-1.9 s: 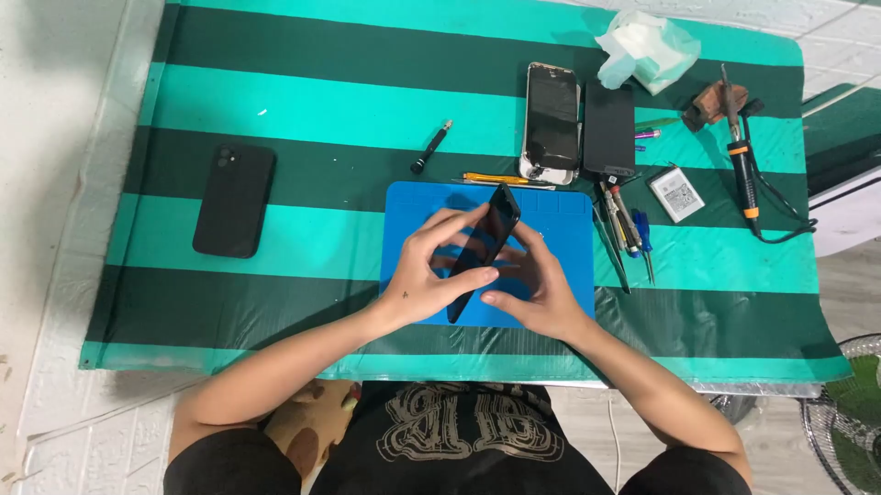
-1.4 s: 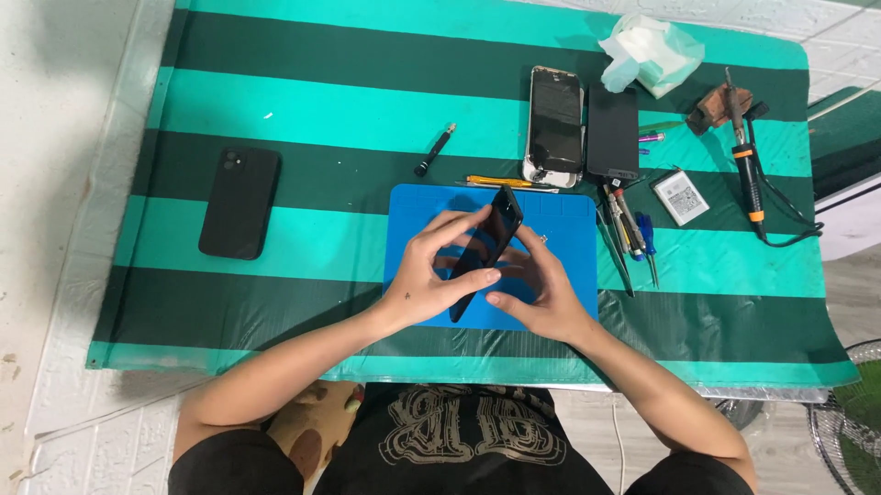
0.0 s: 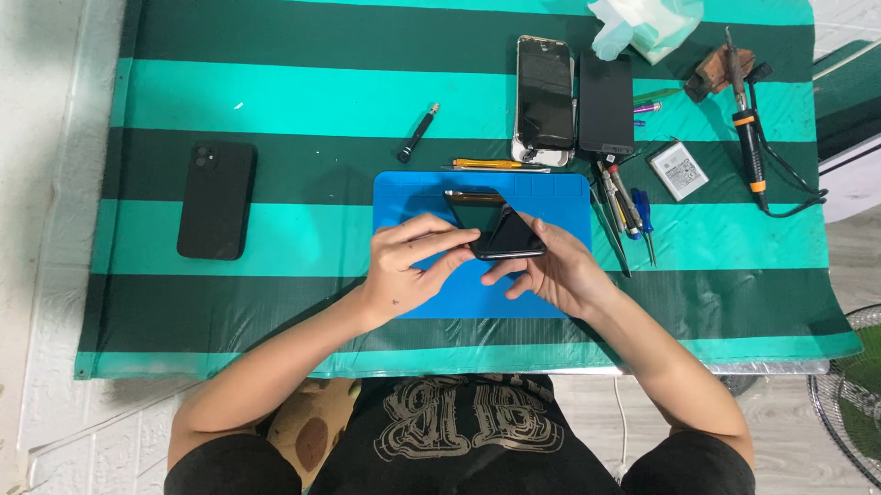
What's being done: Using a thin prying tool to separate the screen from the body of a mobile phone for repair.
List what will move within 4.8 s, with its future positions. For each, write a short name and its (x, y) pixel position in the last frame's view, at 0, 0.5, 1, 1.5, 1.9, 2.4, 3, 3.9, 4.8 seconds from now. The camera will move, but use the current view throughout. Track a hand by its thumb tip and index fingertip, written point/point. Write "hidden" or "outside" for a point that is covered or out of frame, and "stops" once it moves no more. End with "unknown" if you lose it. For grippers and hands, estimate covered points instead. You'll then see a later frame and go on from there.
black smartphone with cracked screen: (496, 227) (469, 219) (447, 199) (447, 198) (453, 198) (452, 202) (449, 206) (448, 224) (439, 199)
blue-handled screwdriver: (646, 221) (646, 221) (646, 221) (664, 206) (674, 206) (686, 184) (603, 210) (498, 257) (510, 376)
left hand: (465, 242)/(477, 234) (472, 255)/(472, 213) (458, 231)/(450, 192) (461, 233)/(451, 180) (463, 233)/(455, 188) (464, 234)/(455, 191) (457, 236)/(448, 190) (469, 244)/(475, 228) (423, 214)/(405, 159)
right hand: (537, 224)/(489, 214) (515, 247)/(506, 212) (662, 205)/(665, 200) (645, 204)/(643, 191) (659, 204)/(674, 188) (687, 178)/(684, 159) (613, 207)/(634, 168) (507, 265)/(523, 262) (513, 412)/(550, 403)

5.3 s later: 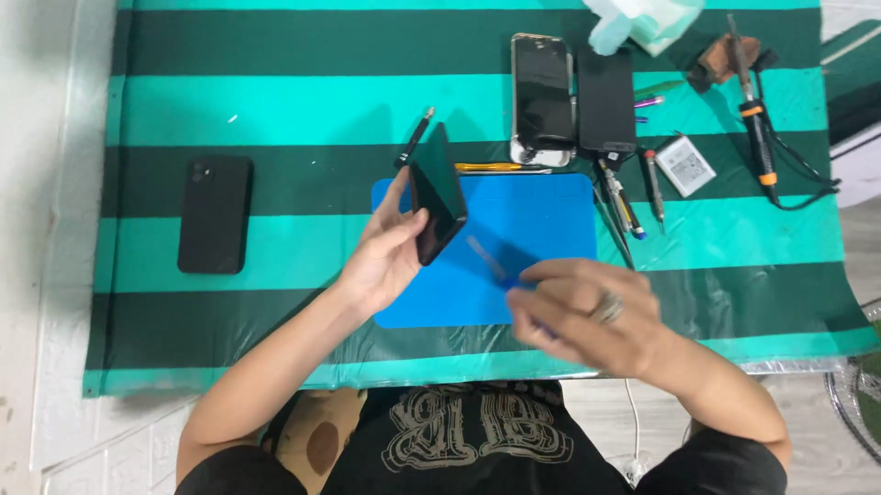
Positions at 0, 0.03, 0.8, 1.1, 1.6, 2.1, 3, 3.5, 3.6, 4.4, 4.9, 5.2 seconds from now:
black smartphone with cracked screen: (438, 194) (439, 195) (466, 210) (463, 210) (449, 206) (460, 248) (403, 190) (409, 203) (402, 204) (443, 233) (381, 241) (369, 250)
blue-handled screwdriver: (512, 282) (512, 276) (489, 295) (501, 297) (509, 249) hidden hidden (635, 186) (633, 188) stops
left hand: (420, 219)/(409, 176) (421, 218)/(410, 177) (432, 220)/(424, 193) (430, 218)/(424, 189) (446, 244)/(405, 155) (459, 259)/(453, 208) (428, 200)/(365, 140) (439, 218)/(394, 146) (431, 210)/(393, 144) (461, 259)/(439, 180) (400, 270)/(366, 212) (382, 277)/(362, 227)
right hand: (516, 306)/(516, 301) (516, 302)/(518, 296) (502, 309)/(506, 311) (510, 307)/(515, 316) (520, 254)/(508, 253) (517, 263)/(494, 226) (514, 246)/(499, 247) (634, 196)/(641, 176) (637, 188)/(647, 173) (530, 233)/(525, 224) (571, 248)/(585, 226) (586, 238)/(607, 201)

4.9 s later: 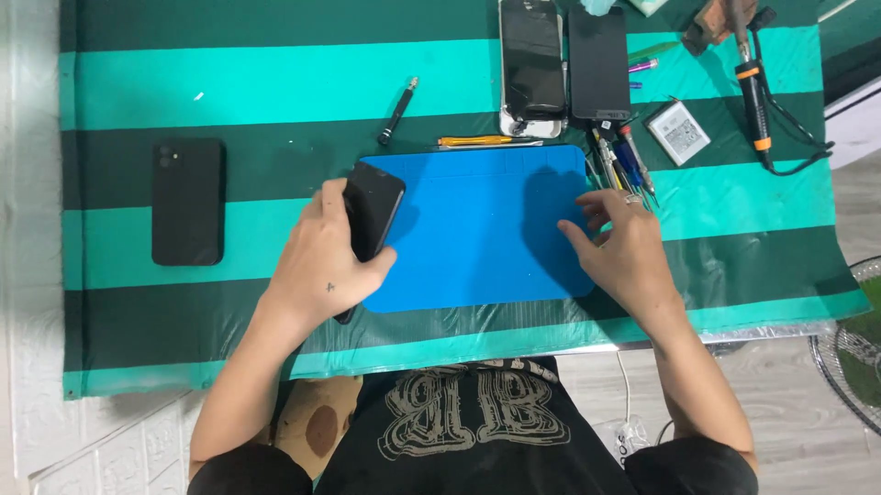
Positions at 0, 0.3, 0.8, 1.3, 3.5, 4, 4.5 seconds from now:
black smartphone with cracked screen: (369, 227) (356, 237) (344, 207) (303, 175) (301, 202) stops
blue silicone work mat: (476, 228) (477, 227) (475, 229) (493, 237) (357, 23) (371, 51) (481, 75)
left hand: (390, 256)/(351, 196) (371, 264)/(347, 213) (365, 233)/(329, 168) (338, 183)/(269, 138) outside/(325, 19) outside/(335, 10) (324, 38)/(324, 36)
right hand: (566, 226)/(580, 202) (581, 214)/(602, 175) (565, 218)/(560, 173) (584, 230)/(577, 180) unknown

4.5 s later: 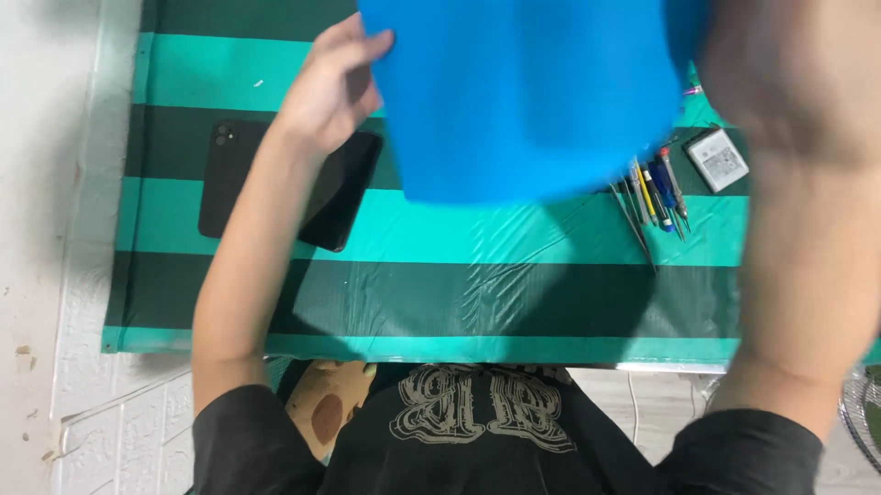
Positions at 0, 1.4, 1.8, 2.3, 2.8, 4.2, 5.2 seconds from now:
black smartphone with cracked screen: (344, 193) (344, 193) (344, 193) (344, 193) (344, 193) (362, 169) (377, 191)
blue silicone work mat: (530, 83) (505, 267) (505, 274) (510, 261) stops
left hand: (388, 35)/(387, 34) (400, 197)/(403, 189) (397, 206)/(402, 195) (440, 216)/(447, 204) (471, 274)/(489, 216) (372, 167)/(349, 137) (404, 184)/(358, 119)

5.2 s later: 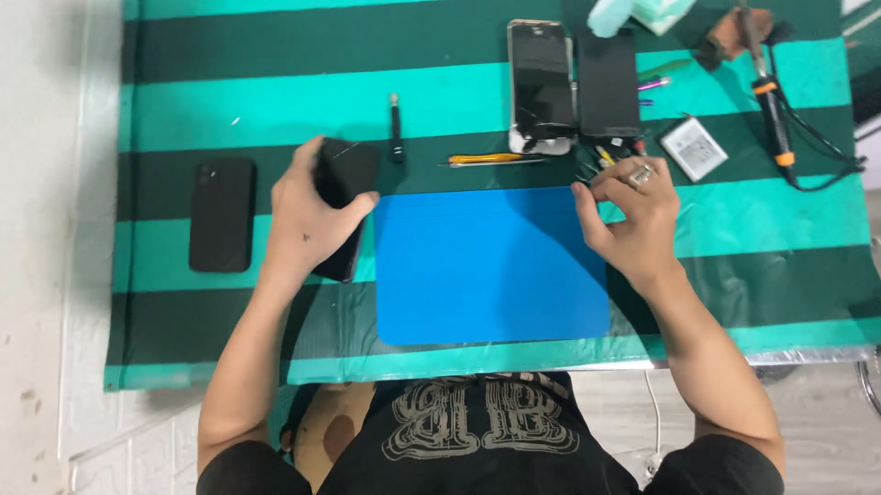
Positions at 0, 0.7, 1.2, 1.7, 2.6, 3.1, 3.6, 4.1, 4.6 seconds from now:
black smartphone with cracked screen: (344, 206) (418, 249) (460, 233) (451, 235) (460, 236) (422, 212) (352, 167) (323, 153) (335, 158)
left hand: (372, 197)/(323, 139) (427, 222)/(450, 187) (455, 256)/(439, 178) (461, 270)/(430, 176) (475, 279)/(450, 191) (396, 208)/(411, 173) (322, 166)/(331, 137) (296, 154)/(305, 131) (306, 154)/(310, 131)
right hand: (576, 180)/(592, 212) (489, 259)/(487, 253) (498, 256)/(479, 228) (476, 298)/(481, 218) (478, 279)/(477, 223) (651, 146)/(640, 142) (722, 121)/(710, 113) (715, 120)/(703, 117) (551, 173)/(545, 166)

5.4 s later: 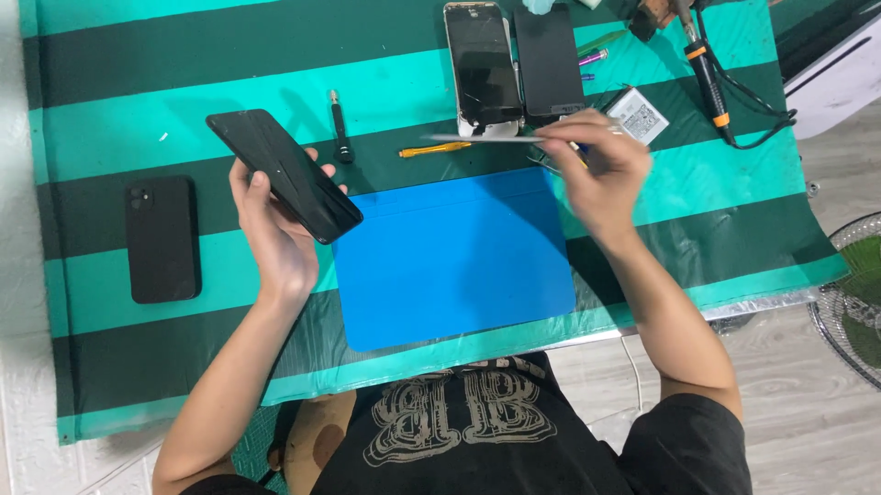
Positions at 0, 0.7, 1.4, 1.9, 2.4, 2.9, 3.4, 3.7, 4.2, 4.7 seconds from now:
black smartphone with cracked screen: (285, 176) (324, 184) (386, 219) (378, 217) (386, 228) (386, 229) (388, 231) (387, 231) (391, 234) (390, 222)
thin metal prying tool: (502, 139) (552, 158) (528, 196) (554, 272) (530, 295) (530, 292) (525, 290) (526, 292) (550, 289) (535, 289)
left hand: (259, 170)/(260, 146) (307, 182)/(297, 150) (387, 231)/(372, 176) (394, 244)/(344, 191) (411, 260)/(365, 198) (415, 261)/(353, 196) (420, 261)/(351, 203) (421, 264)/(352, 206) (422, 267)/(355, 208) (415, 255)/(357, 193)
right hand: (538, 138)/(542, 137) (525, 149)/(540, 143) (524, 197)/(541, 182) (496, 257)/(521, 272) (482, 281)/(485, 289) (479, 278)/(479, 285) (477, 280)/(474, 281) (480, 279)/(475, 280) (487, 266)/(491, 282) (473, 266)/(492, 286)

